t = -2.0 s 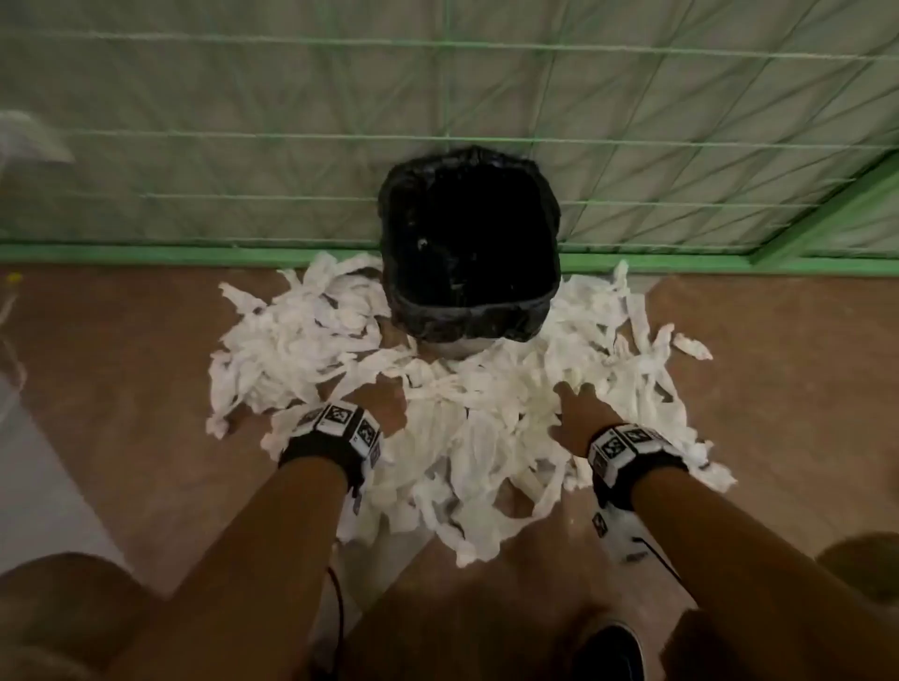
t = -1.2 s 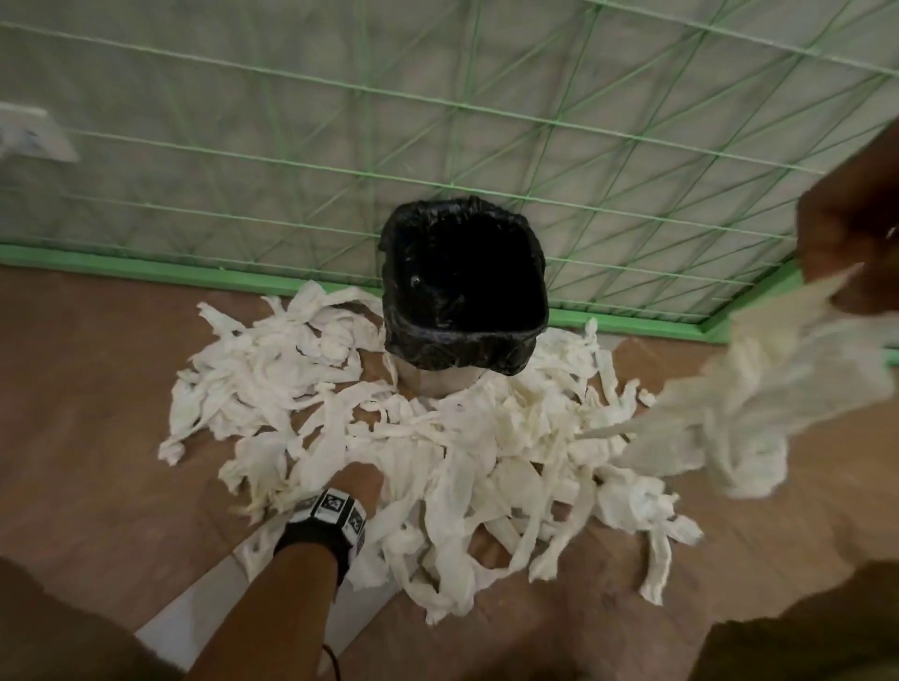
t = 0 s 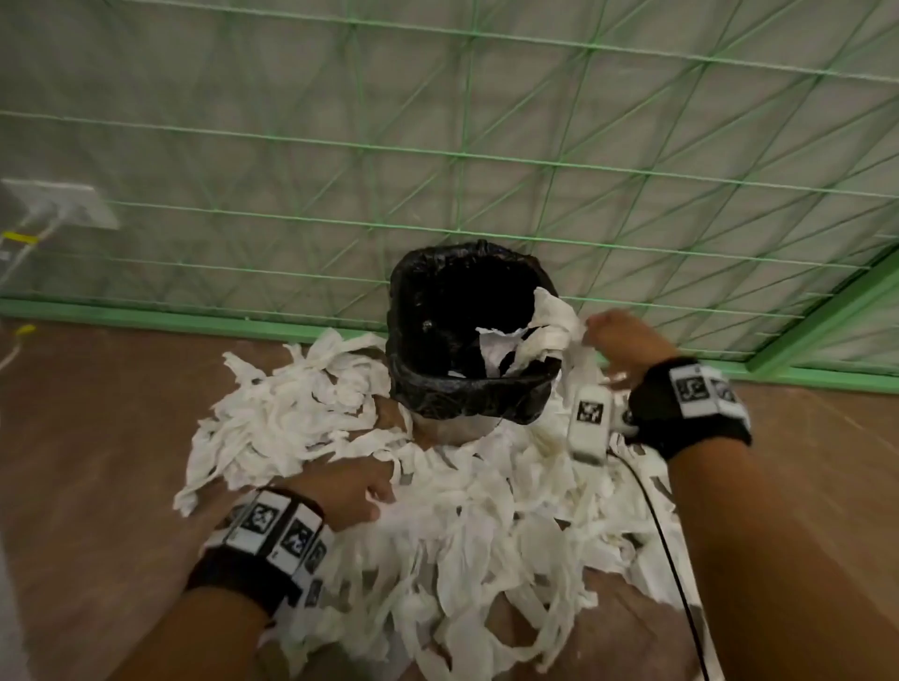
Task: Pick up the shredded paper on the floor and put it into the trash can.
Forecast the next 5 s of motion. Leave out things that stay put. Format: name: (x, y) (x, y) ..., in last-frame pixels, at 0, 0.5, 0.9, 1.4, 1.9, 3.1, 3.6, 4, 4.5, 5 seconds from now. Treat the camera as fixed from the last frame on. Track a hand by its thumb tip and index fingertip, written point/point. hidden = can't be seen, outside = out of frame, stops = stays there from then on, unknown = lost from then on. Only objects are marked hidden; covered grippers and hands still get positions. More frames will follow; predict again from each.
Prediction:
wide white paper shreds: (541, 337) (558, 320) (532, 305) (457, 351) (457, 351) (457, 351) (457, 351) hidden hidden hidden
bunch of white paper strips: (377, 517) (436, 296) (475, 290) hidden hidden hidden hidden hidden hidden hidden
left hand: (385, 503)/(398, 497) (475, 199)/(483, 206) (461, 245)/(482, 224) (427, 344)/(399, 294) (388, 334)/(370, 298) unknown
right hand: (575, 334)/(574, 336) (600, 266)/(591, 311) (562, 221)/(575, 222) (535, 283)/(541, 269) (545, 480)/(548, 466) unknown

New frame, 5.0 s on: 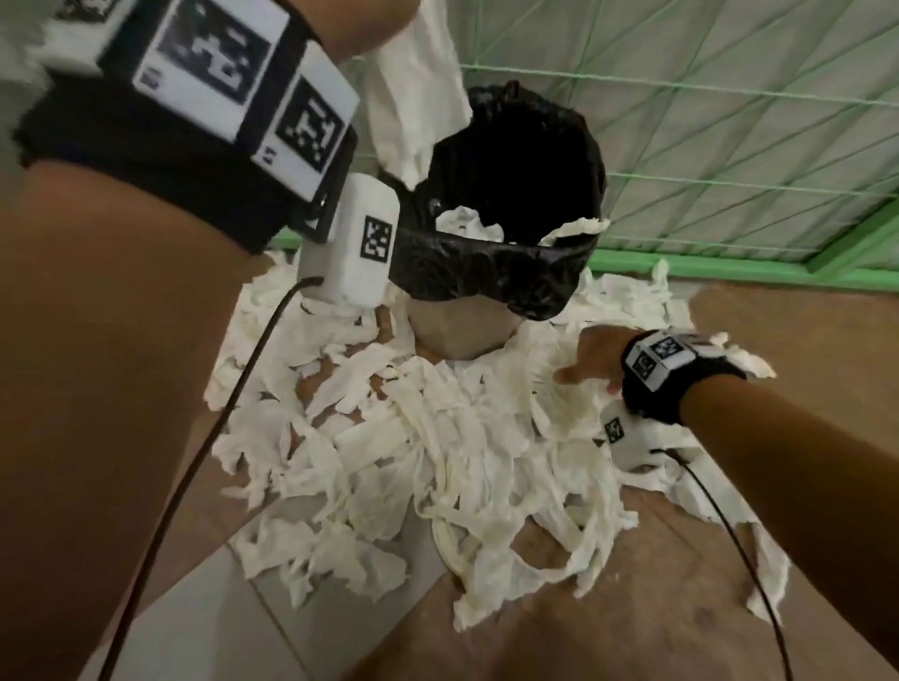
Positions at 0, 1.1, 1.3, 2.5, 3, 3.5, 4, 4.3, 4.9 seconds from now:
torn white paper piece: hidden (574, 315) (569, 318) hidden (432, 204) hidden hidden hidden hidden
crumpled white paper piece: hidden hidden hidden hidden (286, 179) (552, 150) (499, 209) stops
long wide white paper strip: hidden hidden hidden hidden hidden hidden (620, 329) (617, 304) hidden

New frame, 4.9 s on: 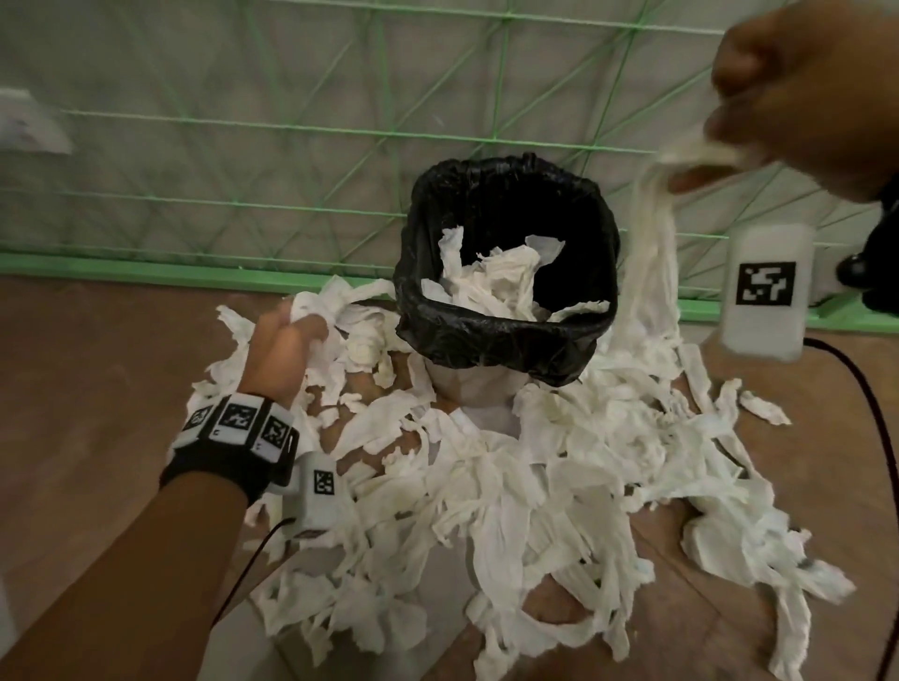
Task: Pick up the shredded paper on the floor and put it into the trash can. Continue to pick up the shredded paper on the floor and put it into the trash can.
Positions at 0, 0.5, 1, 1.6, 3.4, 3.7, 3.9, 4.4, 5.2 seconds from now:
small white paper wad: hidden hidden (448, 197) (525, 273) hidden hidden hidden hidden hidden
narrow white paper strip: hidden hidden hidden hidden hidden hidden (568, 161) (521, 206) hidden
white paper shred: hidden hidden hidden hidden hidden hidden (326, 465) (446, 133) (516, 236)

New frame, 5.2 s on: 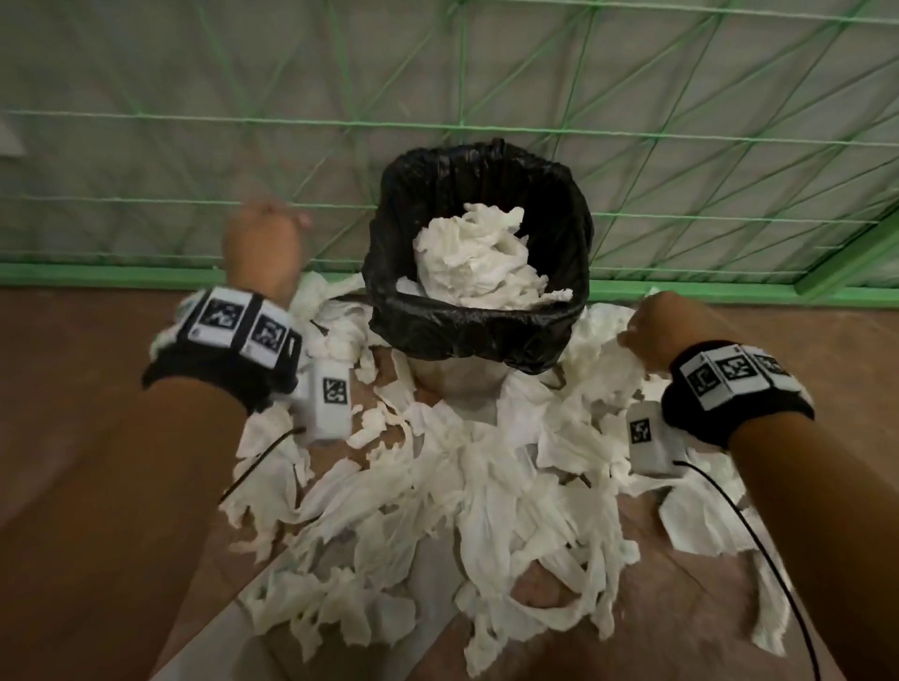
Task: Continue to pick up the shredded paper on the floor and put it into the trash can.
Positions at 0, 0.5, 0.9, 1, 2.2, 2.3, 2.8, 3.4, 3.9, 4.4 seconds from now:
thin white paper strip: (618, 365) hidden hidden hidden (528, 235) (528, 235) hidden hidden hidden hidden
short white paper shred: hidden hidden hidden hidden hidden hidden (475, 451) (511, 395) (582, 98) (485, 234)
torn white paper piece: hidden hidden hidden hidden hidden hidden hidden hidden (376, 461) (332, 447)

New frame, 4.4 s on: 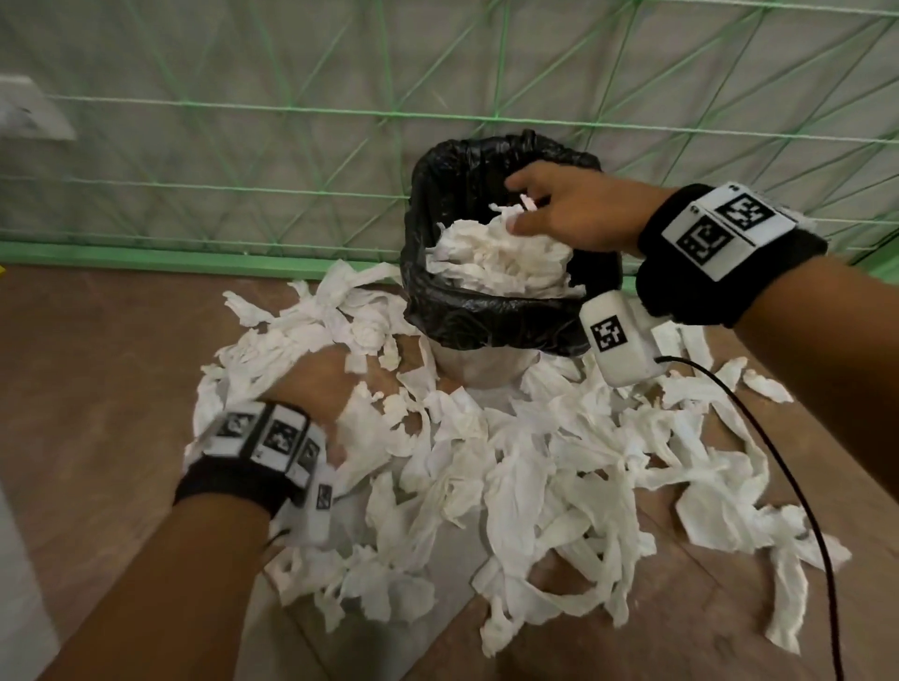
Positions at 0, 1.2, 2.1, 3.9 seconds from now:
torn white paper piece: (360, 428) (494, 229) hidden hidden
torn white paper piece: hidden (624, 379) (516, 211) hidden
crumpled white paper clump: hidden hidden (268, 488) (520, 192)
left hand: (367, 369)/(353, 381) (482, 123)/(462, 119) (327, 475)/(334, 432) (494, 217)/(498, 174)
right hand: (502, 218)/(509, 181) (645, 352)/(643, 358) (515, 173)/(509, 175) unknown

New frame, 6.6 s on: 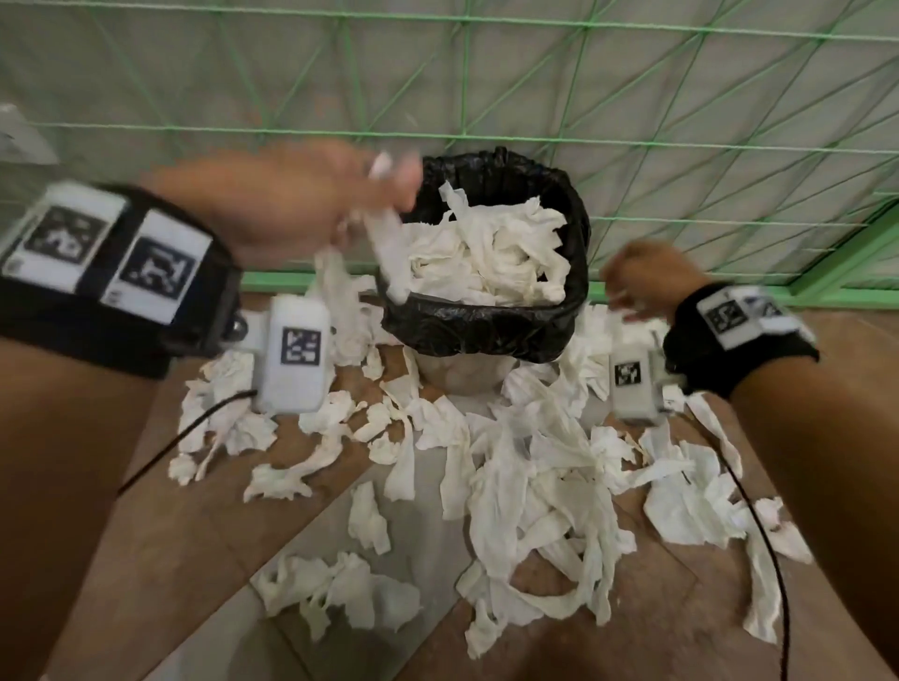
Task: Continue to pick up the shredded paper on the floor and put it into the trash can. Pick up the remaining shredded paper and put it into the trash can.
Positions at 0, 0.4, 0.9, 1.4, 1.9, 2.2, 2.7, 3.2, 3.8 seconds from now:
white paper strips: (379, 239) (475, 206) (448, 244) (448, 244) hidden hidden hidden hidden hidden
small white paper piece: hidden (548, 410) (556, 414) (641, 283) (537, 116) hidden hidden hidden hidden
broad white paper strips: (494, 506) (494, 506) (494, 506) (494, 506) (494, 506) (494, 506) (487, 470) (468, 460) (476, 428)
left hand: (436, 140)/(418, 217) (479, 194)/(474, 152) (443, 136)/(443, 147) (416, 484)/(424, 437) (386, 449)/(390, 439) (297, 299)/(312, 319) (522, 141)/(512, 135) (334, 247)/(356, 253) (390, 558)/(377, 500)
right hand: (606, 281)/(600, 282) (547, 459)/(557, 441) (581, 418)/(585, 409) (636, 255)/(631, 252) (540, 66)/(535, 92) (535, 146)/(542, 143) (488, 459)/(503, 430) (494, 446)/(505, 438) (527, 376)/(526, 388)

